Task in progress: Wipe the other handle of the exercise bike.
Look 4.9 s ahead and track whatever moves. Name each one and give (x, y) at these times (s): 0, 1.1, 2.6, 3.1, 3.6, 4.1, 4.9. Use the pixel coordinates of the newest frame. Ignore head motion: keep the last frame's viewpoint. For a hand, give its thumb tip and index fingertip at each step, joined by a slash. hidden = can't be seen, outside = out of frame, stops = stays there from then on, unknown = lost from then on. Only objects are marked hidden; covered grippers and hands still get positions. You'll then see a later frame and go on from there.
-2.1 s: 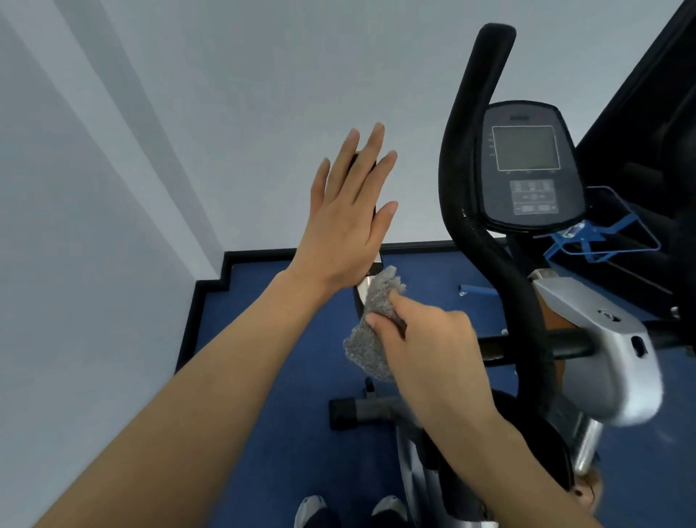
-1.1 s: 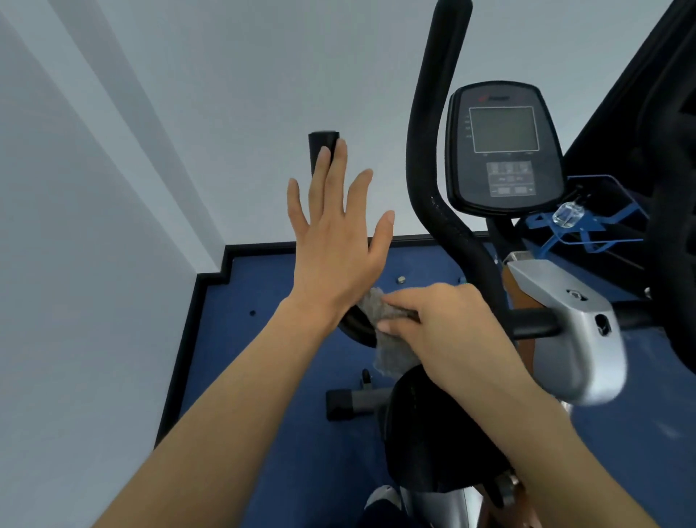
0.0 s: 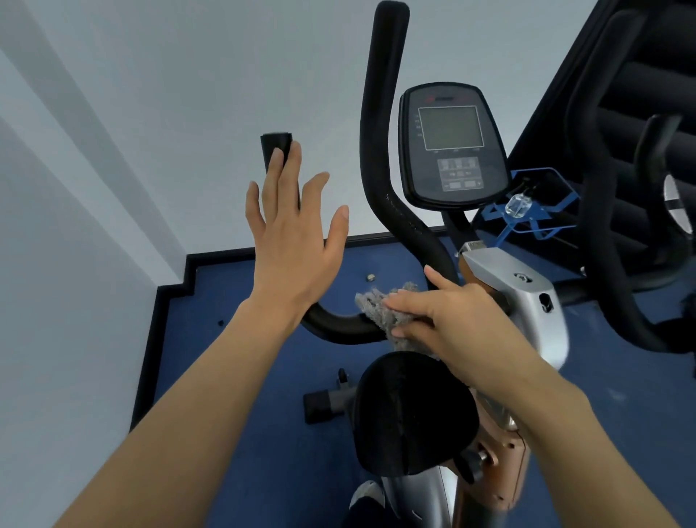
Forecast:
gray rag: (389, 314) (459, 320) (489, 282) (434, 263) (439, 222) (395, 218) (367, 146)
left hand: (338, 203)/(323, 174) (337, 204)/(324, 179) (340, 206)/(326, 182) (339, 203)/(323, 178) (341, 174)/(320, 146) (321, 132)/(308, 115) (324, 132)/(304, 119)
right hand: (394, 324)/(375, 296) (458, 336)/(484, 295) (509, 278)/(510, 247) (438, 257)/(440, 225) (449, 213)/(453, 181) (410, 232)/(405, 197) (371, 156)/(373, 122)

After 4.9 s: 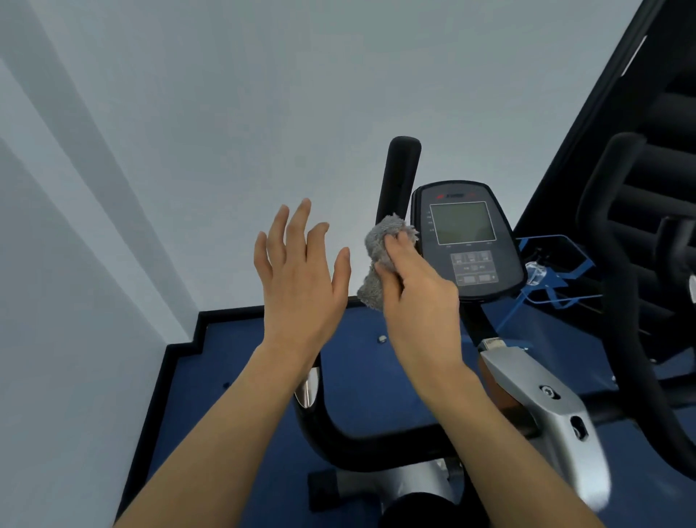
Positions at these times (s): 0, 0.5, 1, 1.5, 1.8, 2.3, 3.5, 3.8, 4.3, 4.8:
gray rag: (382, 256) (378, 282) (396, 158) (393, 169) (374, 260) (480, 525) outside outside outside (461, 509)
left hand: (340, 245)/(321, 226) (339, 245)/(321, 228) (340, 245)/(322, 226) (340, 245)/(322, 226) (341, 267)/(330, 239) (358, 503)/(358, 423) (360, 466)/(343, 395) (374, 495)/(347, 393) (367, 479)/(345, 392) (338, 423)/(317, 340)
right hand: (385, 266)/(387, 234) (384, 294)/(379, 259) (408, 188)/(406, 141) (407, 201)/(394, 156) (391, 260)/(368, 242) (499, 503)/(483, 453) outside/(456, 509) outside outside (479, 496)/(458, 456)

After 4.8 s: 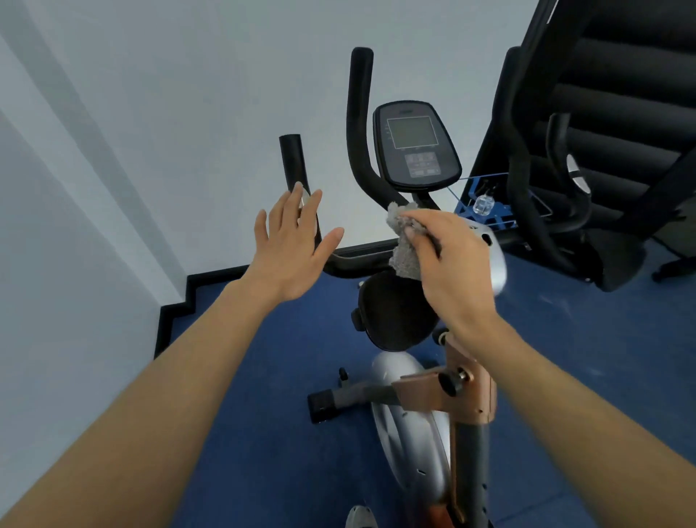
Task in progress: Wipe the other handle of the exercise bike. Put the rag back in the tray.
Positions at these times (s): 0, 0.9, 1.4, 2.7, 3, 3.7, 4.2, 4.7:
gray rag: (406, 240) (577, 279) outside outside outside (627, 150) (540, 180) (499, 204)
left hand: (334, 227)/(314, 188) (506, 252)/(494, 182) outside outside outside (587, 156)/(566, 142) (529, 171)/(510, 162) (504, 185)/(488, 180)
right hand: (414, 228)/(402, 212) (577, 261)/(597, 237) outside outside outside (623, 144)/(618, 134) (537, 176)/(533, 172) (498, 204)/(493, 198)

